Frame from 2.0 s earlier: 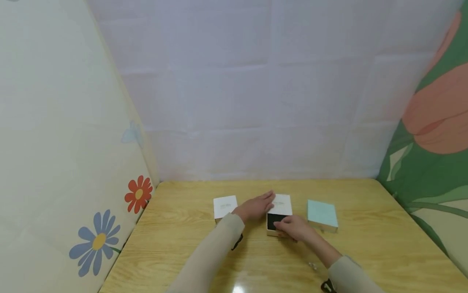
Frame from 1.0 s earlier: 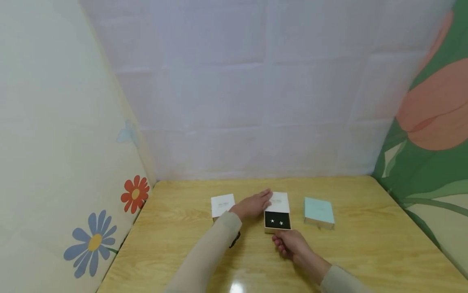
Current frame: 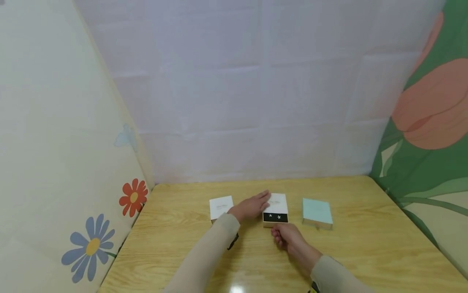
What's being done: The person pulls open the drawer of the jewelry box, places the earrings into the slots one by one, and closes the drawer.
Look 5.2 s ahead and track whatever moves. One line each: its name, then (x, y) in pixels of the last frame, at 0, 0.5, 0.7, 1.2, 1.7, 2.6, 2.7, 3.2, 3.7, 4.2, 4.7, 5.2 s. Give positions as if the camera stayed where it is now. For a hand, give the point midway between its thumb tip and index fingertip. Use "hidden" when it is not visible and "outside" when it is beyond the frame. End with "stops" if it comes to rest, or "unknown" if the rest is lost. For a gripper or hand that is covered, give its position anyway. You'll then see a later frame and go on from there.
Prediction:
white jewelry box drawer: (276, 220) (276, 219) (276, 218) (275, 217) (275, 216) (275, 216) (275, 216) (275, 215) (273, 215) (274, 214) (274, 215) (268, 212)
right hand: (277, 234) (278, 232) (277, 231) (278, 229) (277, 227) (277, 225) (277, 225) (277, 224) (277, 223) (276, 223) (278, 223) (293, 224)

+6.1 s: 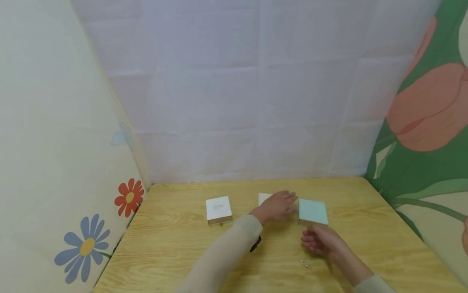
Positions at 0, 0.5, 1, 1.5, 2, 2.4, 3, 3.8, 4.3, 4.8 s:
left hand: (303, 204) (311, 206) stops

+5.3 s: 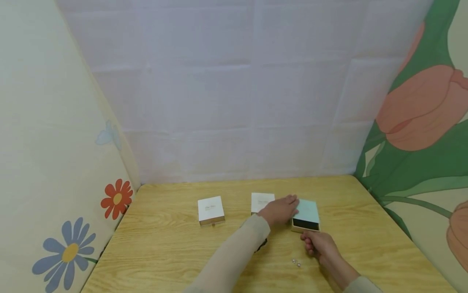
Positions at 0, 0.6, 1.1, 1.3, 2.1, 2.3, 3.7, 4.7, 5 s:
right hand: (307, 240) (308, 242) (308, 244) (308, 245) (308, 247) (308, 248) (308, 252) (303, 261) (302, 266)

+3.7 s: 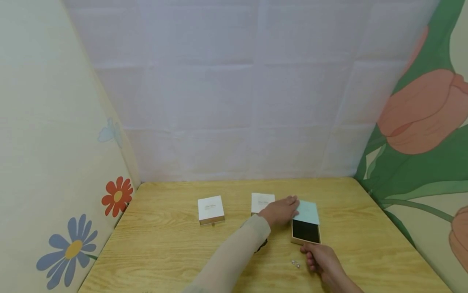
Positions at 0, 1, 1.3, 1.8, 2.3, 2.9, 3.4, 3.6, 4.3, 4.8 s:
small silver earring: (298, 265) (298, 265) (298, 265) (297, 264) (296, 263) (299, 259) (300, 251) (301, 248) (311, 234) (310, 234)
right hand: (307, 253) (302, 262) (300, 267) (300, 269) (302, 269) (303, 265) (303, 260) (305, 254) (316, 237) (315, 238)

